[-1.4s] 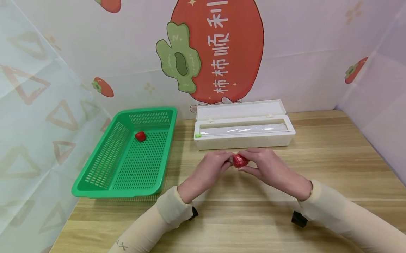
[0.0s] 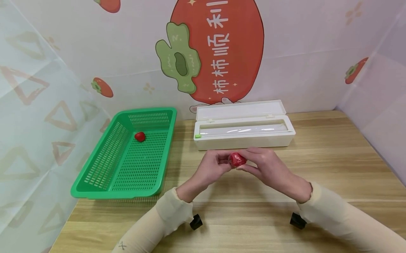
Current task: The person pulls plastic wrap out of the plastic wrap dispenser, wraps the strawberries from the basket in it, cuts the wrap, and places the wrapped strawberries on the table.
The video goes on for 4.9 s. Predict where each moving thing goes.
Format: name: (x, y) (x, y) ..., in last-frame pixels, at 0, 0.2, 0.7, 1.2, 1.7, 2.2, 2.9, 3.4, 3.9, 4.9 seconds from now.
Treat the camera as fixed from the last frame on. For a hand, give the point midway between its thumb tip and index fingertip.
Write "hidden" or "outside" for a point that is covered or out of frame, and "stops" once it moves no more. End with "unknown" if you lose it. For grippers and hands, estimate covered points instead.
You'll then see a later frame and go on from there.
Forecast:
strawberry wrapped in clear plastic: (237, 160) (238, 159) (237, 161) (236, 162) (234, 159) (232, 158) (233, 153) (232, 151) (231, 154) (237, 163)
left hand: (236, 160) (238, 160) (237, 162) (236, 164) (237, 162) (234, 160) (232, 153) (233, 151) (233, 153) (237, 162)
right hand: (233, 163) (233, 163) (233, 166) (235, 165) (234, 167) (232, 163) (237, 162) (236, 162) (238, 163) (247, 166)

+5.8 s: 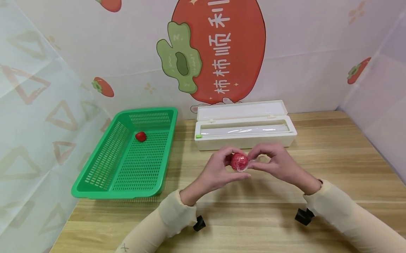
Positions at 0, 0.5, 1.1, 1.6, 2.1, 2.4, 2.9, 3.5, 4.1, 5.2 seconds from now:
strawberry wrapped in clear plastic: (239, 162) (240, 163) (240, 159) (237, 158) (237, 158) (236, 159) (240, 154) (238, 152) (239, 151) (241, 149)
left hand: (246, 168) (242, 164) (243, 162) (242, 161) (240, 157) (243, 160) (243, 157) (240, 155) (239, 153) (240, 151)
right hand: (246, 165) (249, 168) (248, 165) (245, 161) (242, 153) (238, 153) (241, 150) (241, 151) (240, 152) (244, 151)

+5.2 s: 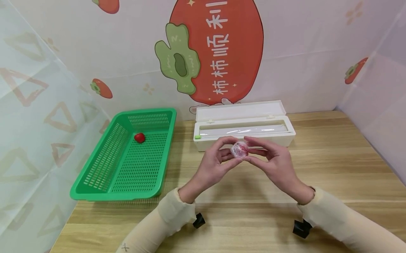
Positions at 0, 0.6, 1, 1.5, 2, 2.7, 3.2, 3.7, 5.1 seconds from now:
strawberry wrapped in clear plastic: (240, 150) (240, 153) (240, 152) (240, 154) (240, 155) (241, 158) (241, 158) (242, 156) (244, 152)
left hand: (239, 152) (241, 154) (238, 153) (238, 155) (237, 155) (239, 159) (240, 160) (240, 156) (240, 156)

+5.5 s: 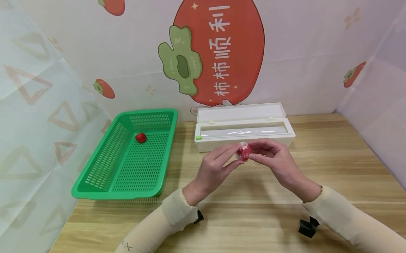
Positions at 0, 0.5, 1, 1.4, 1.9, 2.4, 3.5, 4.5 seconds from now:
strawberry wrapped in clear plastic: (244, 151) (248, 151) (268, 150) (296, 156) (323, 167) (329, 174) stops
left hand: (241, 155) (240, 156) (217, 146) (212, 147) (212, 148) (211, 149) (211, 150) (207, 142)
right hand: (247, 151) (249, 150) (271, 150) (299, 155) (324, 166) (330, 171) (336, 167) (282, 136)

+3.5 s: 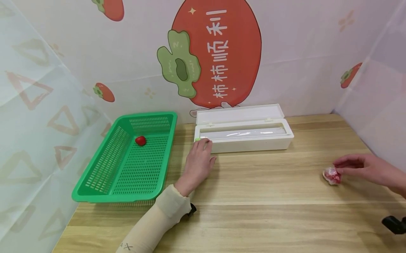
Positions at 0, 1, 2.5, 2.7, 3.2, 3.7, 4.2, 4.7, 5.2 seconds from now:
left hand: (210, 151) (207, 144) (211, 133) (209, 132) (207, 136) (204, 134) (201, 130) stops
right hand: (334, 167) (281, 137) (271, 130) (270, 130) (272, 128) (273, 127) (274, 125) (271, 128) (270, 129)

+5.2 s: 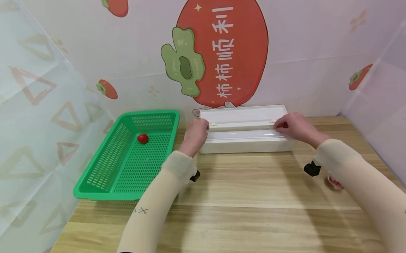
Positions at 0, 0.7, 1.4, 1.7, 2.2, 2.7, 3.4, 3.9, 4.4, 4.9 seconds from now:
left hand: (204, 131) (203, 130) (203, 129) (203, 128) (202, 127) (202, 125) stops
right hand: (274, 130) (276, 129) (275, 129) (276, 126) (278, 126) (281, 122) (287, 116) (274, 129) (278, 142) (287, 125)

